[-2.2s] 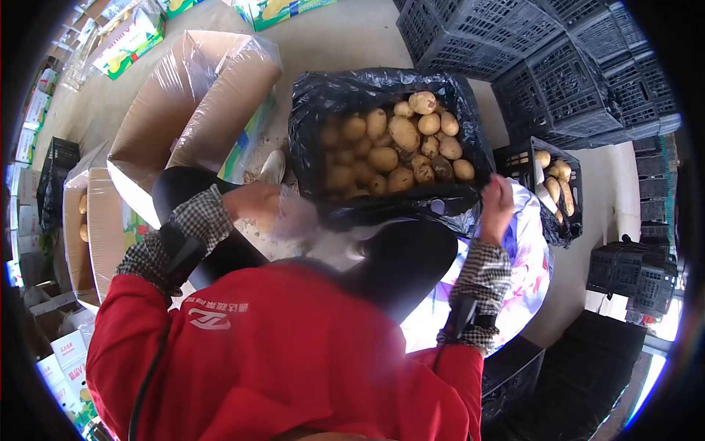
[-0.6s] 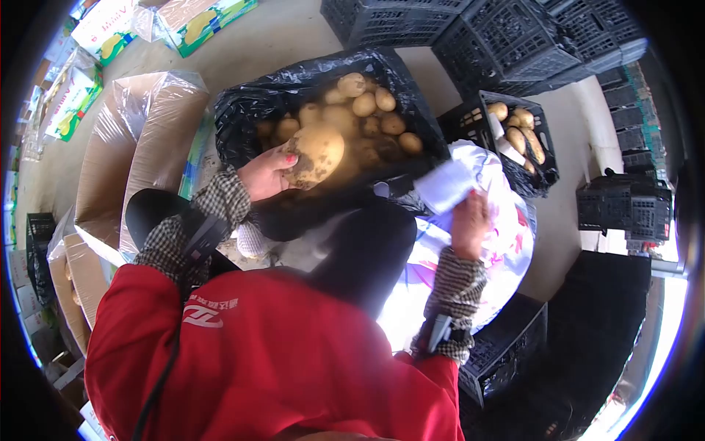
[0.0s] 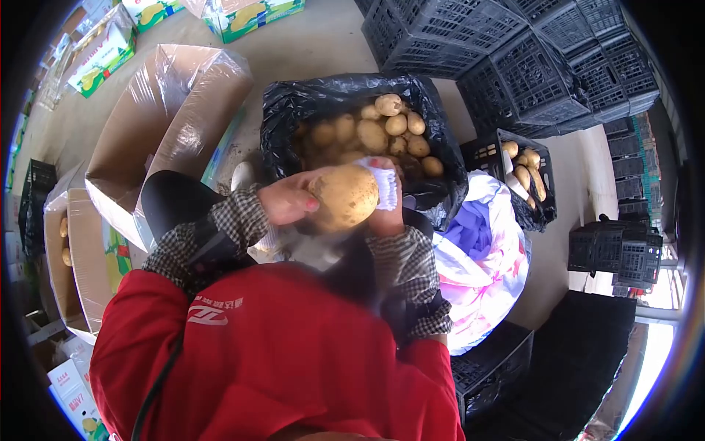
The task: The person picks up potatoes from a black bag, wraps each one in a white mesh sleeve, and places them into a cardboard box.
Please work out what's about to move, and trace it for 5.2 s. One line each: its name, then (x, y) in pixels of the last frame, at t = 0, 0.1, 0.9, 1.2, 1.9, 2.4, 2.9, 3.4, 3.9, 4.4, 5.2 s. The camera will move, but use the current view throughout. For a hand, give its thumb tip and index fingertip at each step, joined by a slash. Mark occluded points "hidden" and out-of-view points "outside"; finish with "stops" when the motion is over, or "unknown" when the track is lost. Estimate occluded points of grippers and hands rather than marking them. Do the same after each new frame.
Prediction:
mud-spotted potato: (343, 196) (326, 181) (256, 202) stops
white mesh sleeve: (382, 185) (364, 176) (256, 210) hidden hidden hidden hidden hidden (258, 199) stops
tan stringy scrap: hidden hidden hidden hidden (317, 74) (246, 50) stops
pair of small potatoes: hidden hidden hidden hidden hidden hidden hidden (382, 159) (94, 162) hidden hidden
white mesh sleeve: hidden hidden hidden hidden (476, 201) (453, 188) (451, 172) (444, 158) (387, 123) (416, 126) (419, 129)
white mesh sleeve: hidden hidden hidden hidden (480, 197) (470, 179) (468, 162) (458, 145) (397, 103) (427, 113) (439, 116)
left hand: (320, 204)/(353, 174) (316, 202)/(330, 163) (263, 191)/(260, 178) (277, 180)/(273, 187) (325, 45)/(330, 48) (325, 167)/(328, 152) (380, 172)/(379, 165) (394, 153)/(398, 152) (104, 166)/(98, 147) (282, 114)/(284, 111) (353, 174)/(360, 160)
right hand: (372, 168)/(368, 163) (385, 160)/(372, 160) (445, 238)/(452, 230) (445, 239)/(448, 233) (479, 215)/(484, 213) (475, 191)/(483, 180) (470, 170)/(472, 160) (463, 155)/(460, 146) (391, 126)/(393, 109) (433, 129)/(427, 118) (448, 129)/(451, 120)

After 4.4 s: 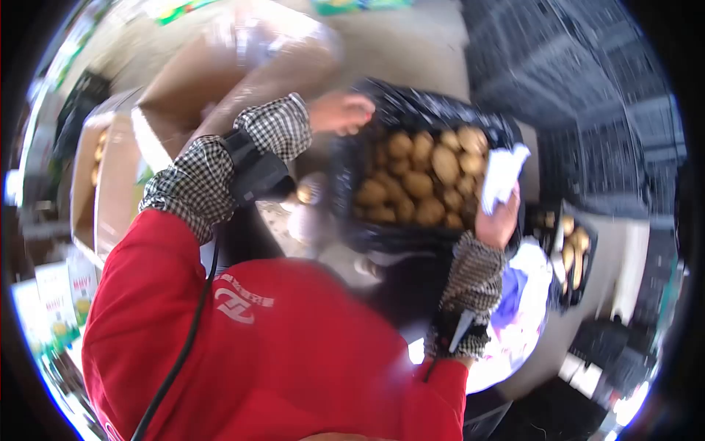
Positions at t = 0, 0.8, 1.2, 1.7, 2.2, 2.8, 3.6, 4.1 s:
long yellow potato: hidden (407, 190) (447, 179) (413, 163) (354, 152) (304, 157) hidden hidden
white mesh sleeve: (497, 180) (496, 182) (478, 175) (450, 166) (397, 140) (305, 151) hidden hidden
white mesh sleeve: (511, 171) (520, 176) (491, 164) (471, 161) (440, 127) (466, 121) (520, 169) (514, 162)
left hand: (368, 116)/(370, 114) (415, 200)/(426, 187) (444, 200)/(472, 163) (406, 138)/(430, 151) (349, 132)/(368, 128) (311, 151)/(299, 143) (403, 149)/(403, 134) (365, 189)/(373, 177)
right hand: (512, 190)/(510, 175) (524, 193)/(530, 184) (497, 182)/(504, 171) (439, 172)/(446, 152) (404, 140)/(398, 128) (471, 133)/(466, 126) (522, 183)/(519, 178) (516, 176)/(515, 172)

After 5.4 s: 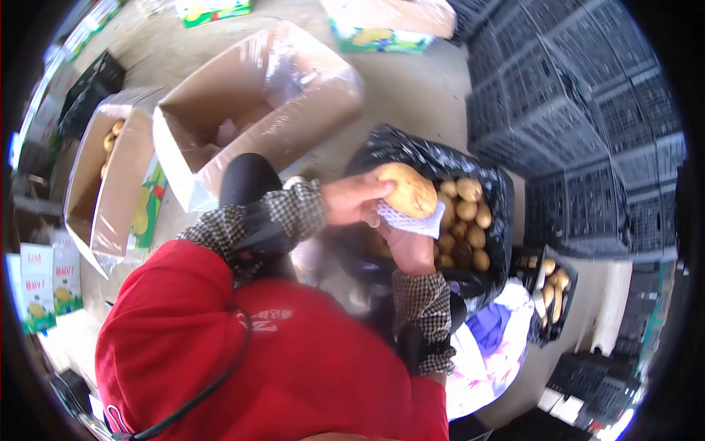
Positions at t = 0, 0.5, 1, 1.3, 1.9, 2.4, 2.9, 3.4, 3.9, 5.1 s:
white mesh sleeve: (413, 218) (268, 87) hidden hidden hidden hidden hidden hidden hidden hidden
oval yellow potato: (407, 190) (256, 88) hidden hidden hidden hidden hidden hidden hidden hidden
large potato with dark patch: (424, 252) (424, 252) (424, 252) (426, 251) (439, 243) (475, 273) (438, 253) (307, 163) (314, 191) hidden
white mesh sleeve: hidden hidden hidden hidden hidden (502, 301) (482, 266) (316, 144) (318, 179) hidden
left hand: (391, 181)/(409, 182) (258, 104)/(251, 71) (385, 138)/(396, 129) (423, 253)/(439, 238) (449, 224)/(445, 237) (478, 270)/(481, 262) (426, 229)/(440, 235) (308, 146)/(310, 150) (316, 182)/(309, 178) (461, 250)/(460, 244)
right hand: (427, 197)/(405, 181) (431, 163)/(429, 159) (506, 302)/(506, 298) (483, 324)/(483, 322) (493, 315)/(502, 308) (498, 308)/(505, 302) (463, 251)/(456, 237) (485, 218)/(486, 211) (466, 318)/(469, 315) (512, 317)/(513, 311)

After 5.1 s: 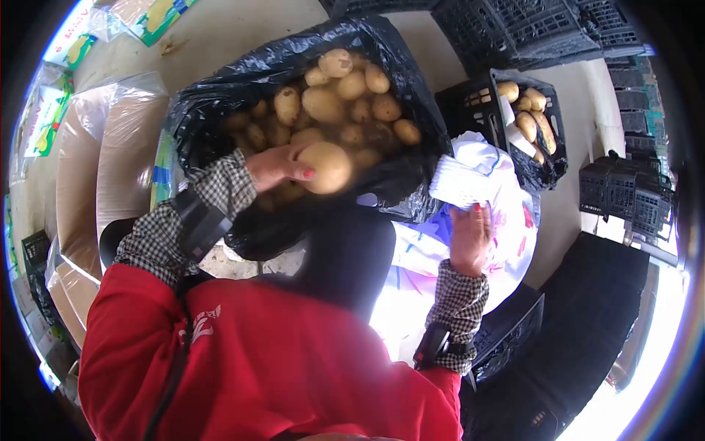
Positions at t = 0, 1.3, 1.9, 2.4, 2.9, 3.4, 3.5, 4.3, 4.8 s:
smooth oval potato: (324, 168) (79, 152) hidden hidden hidden hidden hidden hidden hidden
white mesh sleeve: (459, 184) (82, 146) hidden hidden hidden hidden hidden hidden hidden
plump yellow potato: hidden hidden hidden (301, 143) (358, 202) (210, 233) (196, 202) (189, 161) hidden
white mesh sleeve: hidden hidden hidden hidden (412, 193) (283, 202) (187, 202) (186, 156) hidden
left hand: (315, 175)/(334, 151) (81, 156)/(80, 146) (306, 152)/(311, 132) (311, 159)/(316, 130) (339, 234)/(380, 169) (171, 234)/(239, 186) (177, 200)/(205, 168) (192, 158)/(185, 154) (184, 126)/(177, 110)
right hand: (477, 205)/(476, 195) (392, 120)/(386, 112) (455, 220)/(459, 211) (448, 186)/(460, 175) (437, 200)/(437, 189) (285, 168)/(263, 160) (240, 180)/(229, 172) (442, 201)/(444, 197) (425, 220)/(433, 214)

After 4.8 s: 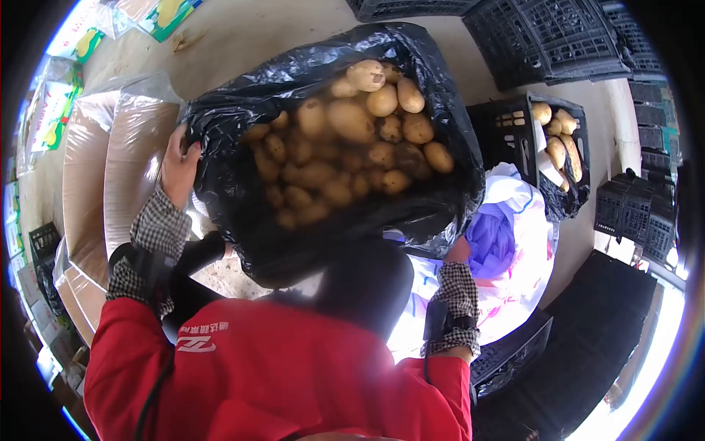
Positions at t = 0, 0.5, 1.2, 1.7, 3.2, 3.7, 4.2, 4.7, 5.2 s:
large muddy potato: hidden hidden (386, 188) (338, 322) (157, 139) hidden hidden hidden hidden
white mesh sleeve: hidden hidden (486, 247) (362, 261) (156, 132) hidden hidden hidden hidden
large oblong potato: (350, 120) (350, 120) (350, 120) (350, 120) (350, 120) (350, 120) (356, 125) (350, 130) (367, 182)
left hand: (196, 144)/(187, 124) (392, 169)/(417, 151) (369, 200)/(390, 174) (290, 381)/(344, 293) (159, 162)/(164, 144) (123, 132)/(128, 117) (339, 130)/(359, 107) (339, 132)/(360, 115) (352, 221)/(375, 162)
right hand: (447, 245)/(455, 238) (459, 234)/(462, 222) (490, 266)/(503, 252) (382, 266)/(378, 245) (233, 145)/(236, 145) (481, 190)/(478, 183) (482, 241)/(489, 234) (469, 213)/(482, 215) (505, 273)/(509, 261)

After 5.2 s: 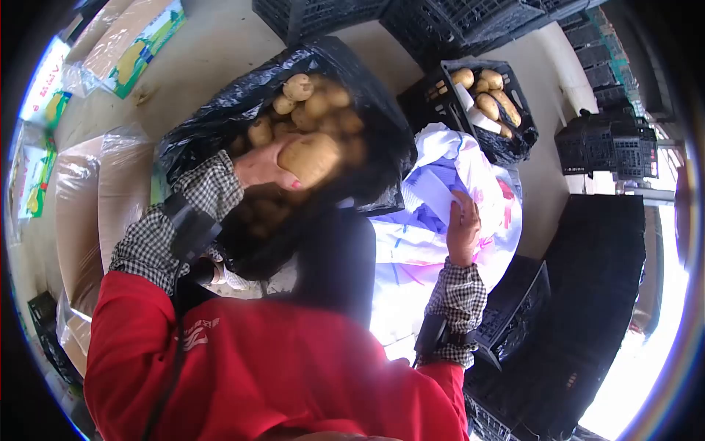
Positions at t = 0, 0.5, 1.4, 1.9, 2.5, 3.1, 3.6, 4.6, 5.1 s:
large oblong potato: (308, 160) (237, 259) (191, 220) hidden hidden hidden hidden hidden hidden
white mesh sleeve: (430, 193) (277, 197) (195, 224) hidden hidden hidden hidden hidden hidden
blemished oval potato: (260, 132) (260, 132) (260, 132) (260, 132) (272, 142) (326, 250) (142, 225) (119, 188) (115, 182)
white mesh sleeve: hidden hidden hidden hidden (415, 187) (340, 189) (148, 211) (118, 181) (115, 177)
left hand: (299, 184)/(310, 142) (199, 309)/(248, 220) (192, 213)/(188, 215) (187, 174)/(185, 166) (271, 140)/(266, 134) (311, 279)/(342, 220) (154, 241)/(128, 184) (124, 200)/(125, 185) (118, 189)/(123, 180)
right hand: (455, 205)/(454, 193) (268, 205)/(252, 196) (418, 178)/(417, 174) (397, 208)/(408, 191) (409, 193)/(419, 180) (358, 200)/(352, 184) (167, 229)/(162, 222) (188, 224)/(182, 221) (186, 226)/(176, 218)

